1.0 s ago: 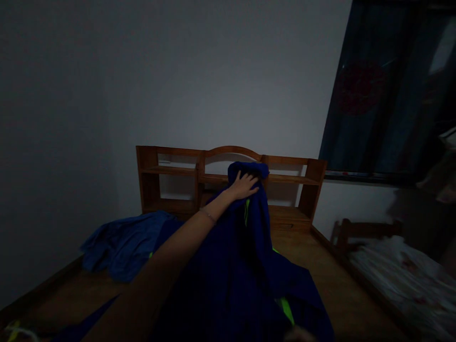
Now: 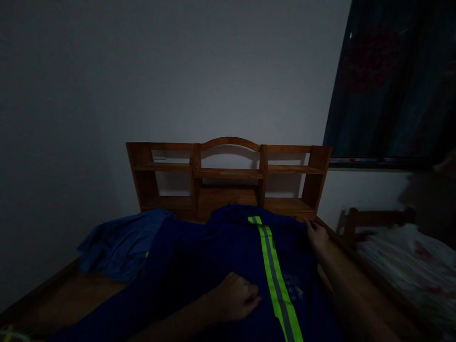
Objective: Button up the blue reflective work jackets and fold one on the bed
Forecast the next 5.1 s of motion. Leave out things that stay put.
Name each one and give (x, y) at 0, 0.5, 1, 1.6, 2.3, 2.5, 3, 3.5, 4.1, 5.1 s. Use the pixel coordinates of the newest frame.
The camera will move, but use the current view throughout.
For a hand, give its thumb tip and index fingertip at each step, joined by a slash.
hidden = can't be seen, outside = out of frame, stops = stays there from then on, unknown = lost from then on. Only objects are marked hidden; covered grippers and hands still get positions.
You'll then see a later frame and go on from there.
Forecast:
dark blue reflective work jacket: (228, 266) (231, 270) (231, 280) (233, 281) (234, 280) (234, 282) (235, 278) (224, 274) stops
left hand: (258, 300)/(251, 302) (264, 247)/(262, 240) (261, 247)/(260, 241) (262, 244)/(260, 240) (262, 244)/(261, 240) (262, 244)/(260, 240) (239, 243)/(238, 235) (233, 241)/(231, 244) (233, 240)/(232, 242) (234, 241)/(233, 240)
right hand: (304, 220)/(305, 225) (278, 240)/(271, 239) (268, 245)/(267, 242) (266, 245)/(267, 243) (266, 247)/(266, 246) (266, 247)/(266, 244) (272, 237)/(271, 237) (245, 233)/(240, 229) (236, 241)/(237, 238) (237, 240)/(238, 240)

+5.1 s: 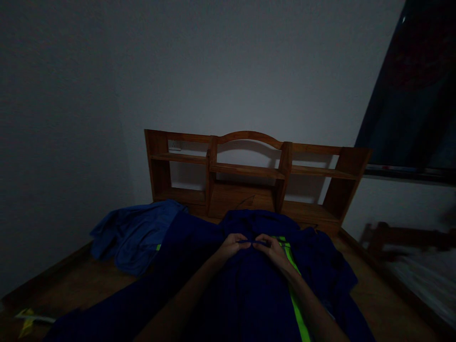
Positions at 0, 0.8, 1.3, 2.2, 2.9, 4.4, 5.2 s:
dark blue reflective work jacket: (242, 282) (243, 283) (247, 286) (254, 288) (247, 278) (241, 275) (241, 279)
left hand: (251, 244)/(249, 242) (252, 246)/(250, 242) (242, 251)/(235, 242) (192, 262)/(196, 257) (240, 230)/(240, 223) (239, 241)/(237, 238) (238, 239)/(236, 236)
right hand: (256, 244)/(256, 243) (256, 245)/(255, 243) (271, 232)/(268, 229) (292, 230)/(288, 230) (285, 231)/(282, 232) (242, 243)/(242, 239) (242, 240)/(242, 238)

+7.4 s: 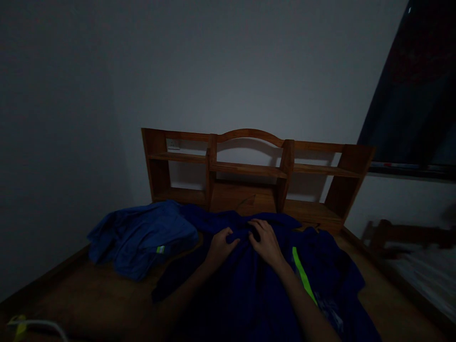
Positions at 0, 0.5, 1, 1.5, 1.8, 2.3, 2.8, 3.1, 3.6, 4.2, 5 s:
left hand: (238, 238)/(235, 236) (238, 233)/(239, 235) (238, 238)/(237, 236) (239, 236)/(239, 236) (237, 233)/(240, 238) (234, 232)/(239, 230) (232, 231)/(238, 229) (234, 233)/(238, 227) (232, 233)/(231, 231) (236, 239)/(231, 239) (237, 236)/(236, 232)
right hand: (253, 233)/(250, 223) (245, 234)/(244, 233) (244, 239)/(245, 235) (245, 239)/(246, 234) (245, 237)/(246, 233) (247, 232)/(245, 228) (248, 232)/(247, 231) (253, 228)/(252, 227) (260, 227)/(260, 226) (259, 227)/(259, 227) (248, 234)/(245, 223)

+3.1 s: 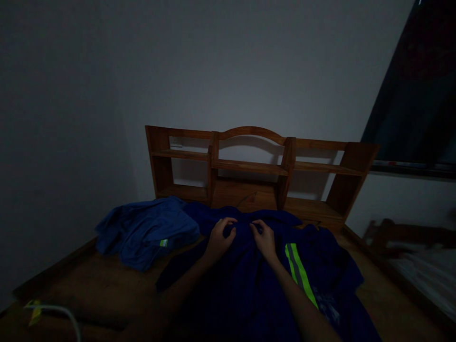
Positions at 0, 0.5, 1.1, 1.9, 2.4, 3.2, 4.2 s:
left hand: (234, 228)/(238, 223) (233, 229)/(231, 227) (237, 235)/(232, 235) (237, 232)/(237, 228) stops
right hand: (253, 224)/(252, 224) (260, 224)/(260, 223) (259, 224)/(259, 224) (248, 229)/(245, 219) (245, 232)/(243, 222) (245, 231)/(243, 230) (244, 233)/(245, 230)

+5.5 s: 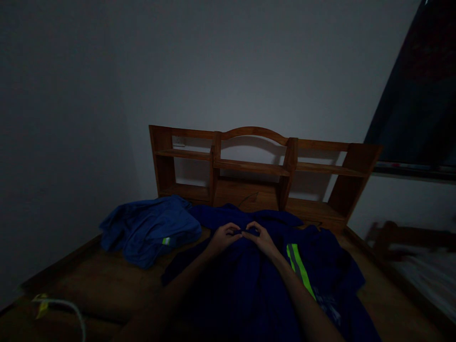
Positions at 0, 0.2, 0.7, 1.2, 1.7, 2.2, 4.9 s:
dark blue reflective work jacket: (254, 277) (254, 277) (255, 277) (254, 277) (255, 278) (256, 274) (100, 220)
left hand: (241, 235)/(240, 231) (242, 235)/(240, 231) (239, 237)/(240, 232) (237, 236)/(239, 231) (237, 234)/(238, 231) (231, 227)/(232, 235) (74, 193)/(82, 177)
right hand: (246, 233)/(247, 230) (246, 233)/(247, 231) (245, 233)/(245, 232) (245, 233)/(245, 231) (245, 233)/(246, 229) (257, 234)/(261, 216) (166, 227)/(163, 211)

